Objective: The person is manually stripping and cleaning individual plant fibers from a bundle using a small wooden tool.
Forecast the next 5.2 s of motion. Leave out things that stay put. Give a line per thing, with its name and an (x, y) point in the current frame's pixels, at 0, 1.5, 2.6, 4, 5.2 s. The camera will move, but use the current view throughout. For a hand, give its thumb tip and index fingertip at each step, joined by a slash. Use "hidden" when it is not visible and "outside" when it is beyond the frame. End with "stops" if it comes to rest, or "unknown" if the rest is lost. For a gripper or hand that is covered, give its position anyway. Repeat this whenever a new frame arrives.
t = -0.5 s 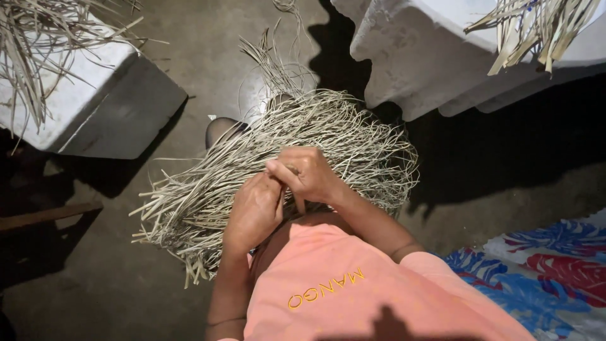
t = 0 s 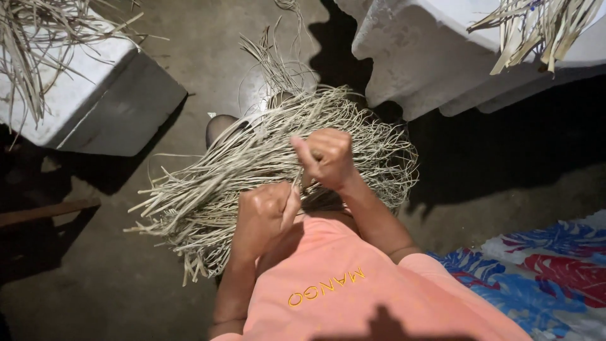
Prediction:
small wooden stick tool: (309, 173) (301, 166) (295, 168) (407, 130) hidden
small bunch of long flat fiber strips: (232, 172) (245, 124) (272, 132) hidden (245, 186)
left hand: (299, 188)/(285, 212) (294, 179)/(279, 194) (289, 185)/(281, 192) unknown
right hand: (297, 140)/(316, 162) (289, 149)/(305, 162) (284, 157)/(300, 167) (446, 97)/(427, 98) (280, 191)/(280, 192)

